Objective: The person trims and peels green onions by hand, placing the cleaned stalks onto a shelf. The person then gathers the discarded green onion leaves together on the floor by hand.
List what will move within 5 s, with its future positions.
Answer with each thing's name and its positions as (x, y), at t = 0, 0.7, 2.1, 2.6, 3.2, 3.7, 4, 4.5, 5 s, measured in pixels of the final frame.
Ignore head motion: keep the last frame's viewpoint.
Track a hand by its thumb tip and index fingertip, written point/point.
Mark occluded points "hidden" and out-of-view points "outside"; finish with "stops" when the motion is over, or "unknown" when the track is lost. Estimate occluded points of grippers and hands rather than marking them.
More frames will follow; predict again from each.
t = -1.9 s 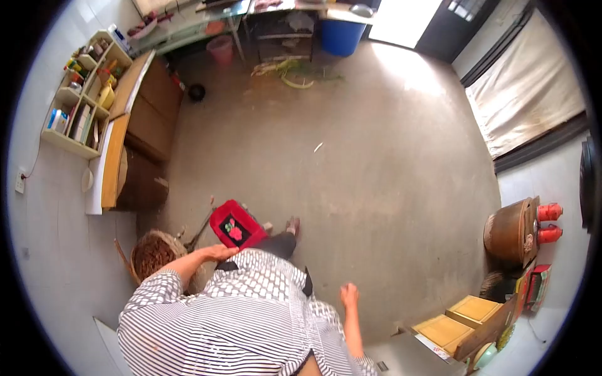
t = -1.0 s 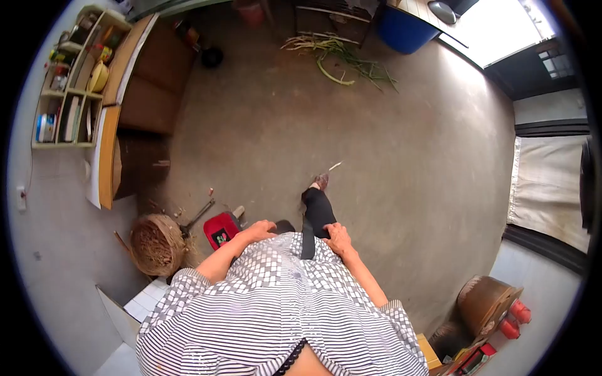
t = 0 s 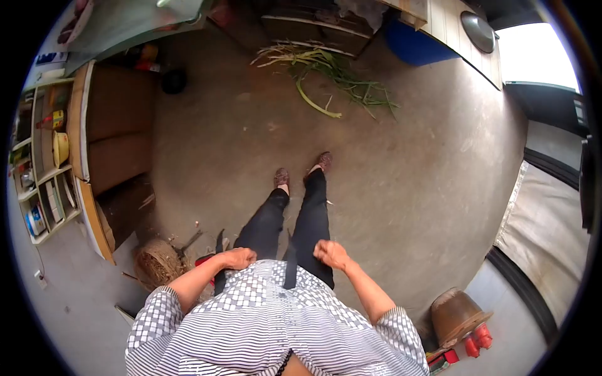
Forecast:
curved rootless green onion: (308, 101) (308, 101) (281, 129) stops
thin green onion: hidden hidden (296, 81) (290, 82) (289, 98) (287, 99) (284, 96) (289, 100) (290, 99)
left hand: (251, 262)/(250, 263) (288, 126)/(287, 125) (273, 125)/(275, 124) (291, 83)/(294, 82) (296, 94)/(301, 95) (287, 94)/(288, 96) (282, 86)/(284, 89) (297, 94)/(298, 93) (299, 93)/(301, 93)
right hand: (316, 253)/(319, 252) (325, 116)/(326, 110) (308, 83)/(309, 78) (307, 82)/(307, 78) (305, 89)/(304, 81) (364, 80)/(363, 78) (387, 83)/(388, 79) (303, 88)/(302, 86) (302, 91)/(301, 90)

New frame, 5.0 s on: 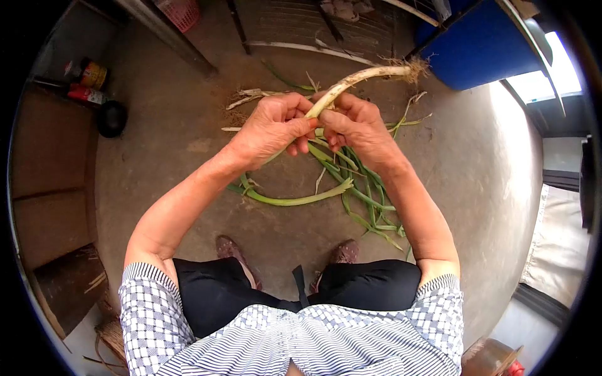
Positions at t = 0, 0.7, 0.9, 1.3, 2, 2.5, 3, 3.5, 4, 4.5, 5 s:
thin green onion: (309, 117) (297, 122) (284, 114) (273, 115) (167, 135) (167, 165) (159, 168) stops
thick green onion: (329, 135) (329, 135) (329, 135) (329, 135) (329, 135) (323, 138) (308, 112) (304, 126) (309, 147) (312, 166) (298, 149)
left hand: (316, 118)/(318, 120) (298, 126)/(304, 133) (286, 119)/(288, 126) (279, 117)/(278, 117) (163, 137)/(162, 141) (164, 150)/(162, 143) (297, 115)/(299, 102) (319, 128)/(313, 119) (316, 155)/(310, 142) (321, 175)/(314, 168) (306, 140)/(300, 135)
right hand: (325, 111)/(317, 110) (452, 90)/(447, 92) (448, 93)/(447, 88) (366, 112)/(366, 110) (396, 141)/(400, 130) (316, 136)/(315, 126) (309, 126)/(308, 114) (311, 99)/(312, 96) (382, 56)/(373, 62) (413, 84)/(410, 83) (326, 146)/(321, 129)

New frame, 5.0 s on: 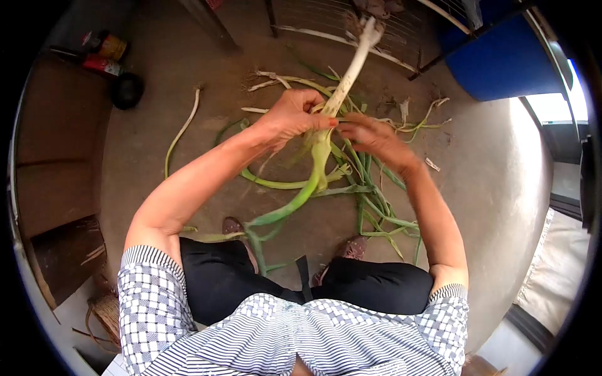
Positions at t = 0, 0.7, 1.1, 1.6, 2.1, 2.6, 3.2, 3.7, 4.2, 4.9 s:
thick green onion: (324, 132) (337, 124) (323, 106) (323, 115) (308, 95) (229, 99) (204, 109) (215, 106) (209, 105) (217, 88)
left hand: (335, 121)/(329, 116) (328, 87)/(341, 70) (326, 93)/(325, 84) (338, 109)/(334, 106) (305, 36)/(308, 38) (178, 49)/(183, 47) (156, 74)/(158, 74) (167, 57)/(168, 60) (158, 62)/(159, 64) (157, 39)/(158, 38)
right hand: (354, 130)/(348, 116) (349, 117)/(331, 127) (330, 114)/(330, 105) (339, 118)/(334, 118) (361, 102)/(348, 96) (350, 163)/(347, 158) (349, 132)/(344, 139) (329, 137)/(331, 129) (332, 131)/(329, 119) (332, 142)/(334, 147)

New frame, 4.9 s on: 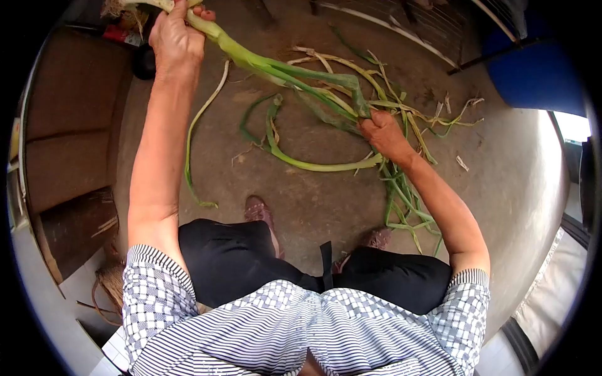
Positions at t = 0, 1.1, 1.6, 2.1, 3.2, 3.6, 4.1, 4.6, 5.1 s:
thick green onion: (243, 56) (237, 54) (225, 56) hidden (219, 144) (219, 144) (219, 144) (216, 135) (215, 133)
torn green onion leaves: hidden hidden hidden hidden hidden hidden (205, 184) (142, 132) (193, 117)
left hand: (176, 3)/(177, 2) (150, 7)/(155, 3) unknown
right hand: (365, 124)/(366, 130) (390, 121)/(391, 121) (423, 148)/(424, 152) unknown

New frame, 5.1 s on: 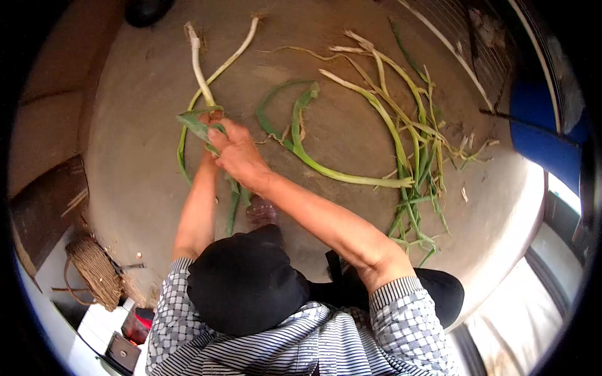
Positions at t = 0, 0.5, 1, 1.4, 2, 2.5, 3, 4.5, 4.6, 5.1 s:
thick green onion: (212, 111) (192, 115) (208, 116) stops
long slender green onion: (395, 108) (395, 108) (395, 108) (395, 108) (394, 133) (404, 142) (434, 179) (402, 219) stops
green onion with bent root end: (418, 99) (418, 99) (418, 99) (418, 99) (418, 99) (418, 99) (418, 99) (418, 99) (418, 99) (392, 129)
green onion with pointed white tip: (384, 115) (384, 115) (384, 115) (384, 115) (384, 115) (384, 115) (384, 115) (384, 115) (384, 139) (418, 183)
torn green onion leaves: (202, 127) (396, 163) (481, 190) stops
long withered onion leaf: (315, 55) (315, 55) (363, 71) (469, 113) (494, 185) (494, 185) (494, 185) (494, 185) (494, 185) hidden
left hand: (216, 114)/(220, 119) (198, 116)/(193, 117) (272, 130)/(271, 118) (412, 144)/(422, 128) (387, 132)/(401, 126) (417, 128)/(414, 130) (446, 168)/(443, 162) (383, 131)/(395, 120) (377, 135)/(384, 125) (412, 129)/(410, 123)
right hand: (211, 134)/(210, 130) (380, 172)/(381, 164) (416, 134)/(418, 127) (479, 161)/(476, 155) (415, 152)/(415, 144) (436, 159)/(432, 157) (467, 136)/(462, 132) (457, 153)/(464, 148) (432, 152)/(439, 146) (414, 172)/(427, 160)

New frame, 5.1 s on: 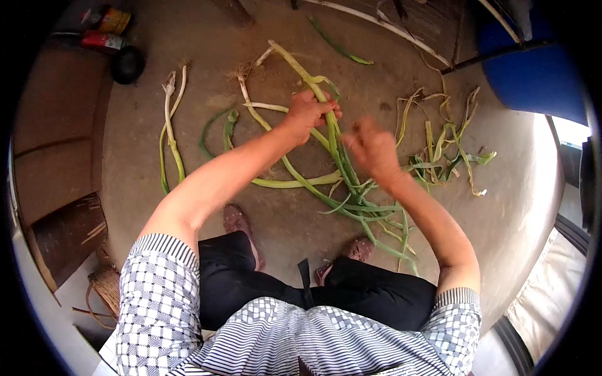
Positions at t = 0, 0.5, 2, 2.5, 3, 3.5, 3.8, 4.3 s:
green onion with bent root end: (329, 115) (356, 133) (312, 130) (328, 144) (352, 156) (289, 142) (294, 154) (294, 154)
left hand: (333, 103)/(332, 99) (362, 140)/(362, 131) (299, 80)/(309, 88) (293, 77)/(304, 88) (319, 77)/(329, 89) (256, 97)/(262, 102) (276, 109)/(273, 89) (297, 131)/(304, 120)
right hand: (344, 144)/(356, 127) (398, 61)/(396, 59) (344, 157)/(339, 134) (339, 142)/(339, 142) (364, 112)/(367, 112) (397, 162)/(385, 146) (392, 180)/(391, 174) (407, 170)/(404, 161)

